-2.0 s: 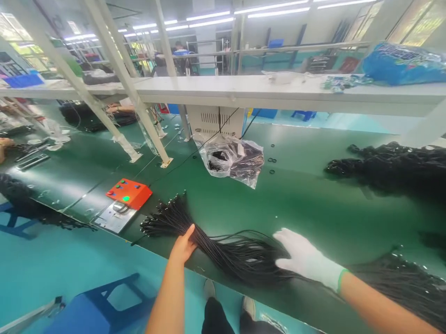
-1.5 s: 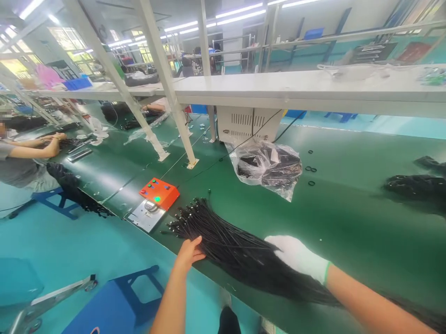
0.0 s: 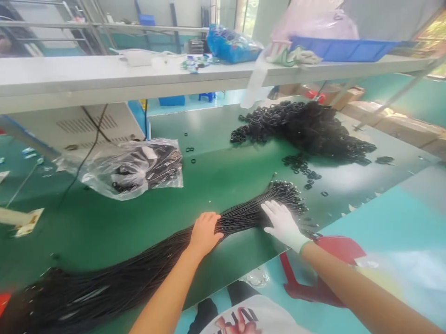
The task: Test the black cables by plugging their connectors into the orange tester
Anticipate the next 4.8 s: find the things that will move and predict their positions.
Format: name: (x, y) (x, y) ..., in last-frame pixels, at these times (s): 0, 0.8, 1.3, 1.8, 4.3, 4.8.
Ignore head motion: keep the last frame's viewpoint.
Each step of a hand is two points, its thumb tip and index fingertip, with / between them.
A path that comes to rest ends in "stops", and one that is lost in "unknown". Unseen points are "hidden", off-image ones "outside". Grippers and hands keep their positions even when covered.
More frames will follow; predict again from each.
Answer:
bundle of black cables: (171, 255) (182, 238) (188, 231) (189, 230) (213, 238) (196, 251)
left hand: (223, 230)/(221, 218) (247, 207)/(245, 198) (244, 195)/(242, 193) (256, 196)/(253, 193) unknown
right hand: (268, 225)/(261, 206) (267, 208)/(264, 201) (272, 183)/(268, 185) (273, 200)/(272, 204) unknown

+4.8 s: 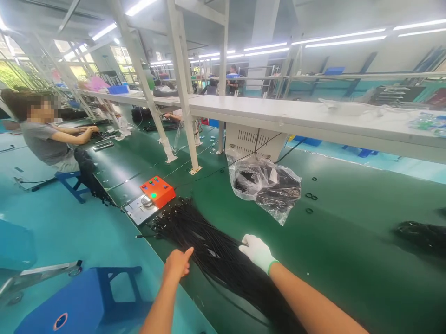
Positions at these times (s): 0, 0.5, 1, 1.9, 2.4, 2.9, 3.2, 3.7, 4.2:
bundle of black cables: (258, 286) (283, 293) (252, 259) (266, 268) (265, 265) (259, 266) (258, 264) (298, 296) (280, 291)
left hand: (192, 248)/(188, 251) (222, 238)/(221, 227) (311, 277)/(308, 268) outside outside outside outside (247, 295)/(253, 284) (236, 271)/(236, 259)
right hand: (243, 246)/(243, 246) (307, 245)/(301, 243) outside outside outside outside outside outside (289, 290)/(287, 279)

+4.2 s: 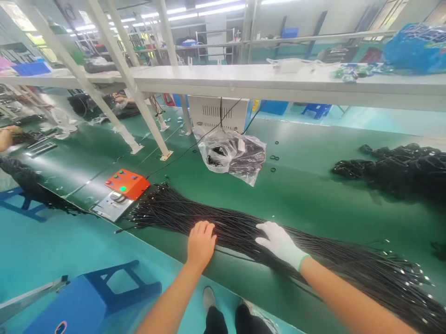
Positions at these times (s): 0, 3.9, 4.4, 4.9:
bundle of black cables: (251, 237) (234, 146) stops

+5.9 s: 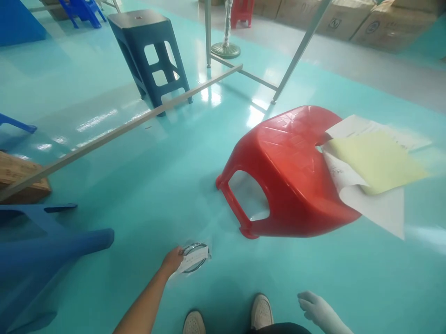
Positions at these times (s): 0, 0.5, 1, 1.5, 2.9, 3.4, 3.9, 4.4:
coiled cable in clear labeled bag: (192, 258) (205, 279) hidden outside outside outside outside outside
yellow and white paper sheets: (373, 165) (373, 165) (373, 165) (353, 152) (350, 102) hidden hidden outside
left hand: (188, 248)/(187, 244) (179, 299)/(183, 286) unknown
right hand: (300, 299)/(297, 299) outside unknown

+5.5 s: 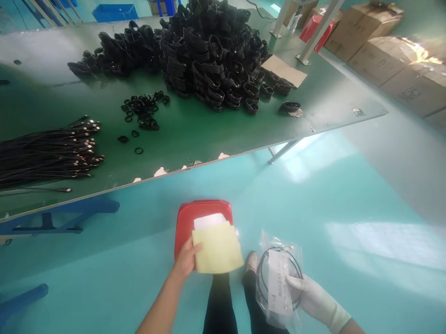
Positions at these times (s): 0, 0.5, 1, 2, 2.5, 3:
coiled cable in clear labeled bag: (279, 281) (280, 283) (242, 262) (234, 244) (314, 231) outside
yellow and white paper sheets: (217, 247) (214, 237) (211, 230) (227, 226) (286, 203) hidden
right hand: (288, 278)/(276, 271) (288, 279)/(276, 275) (249, 257)/(241, 250) (236, 241)/(232, 238) unknown

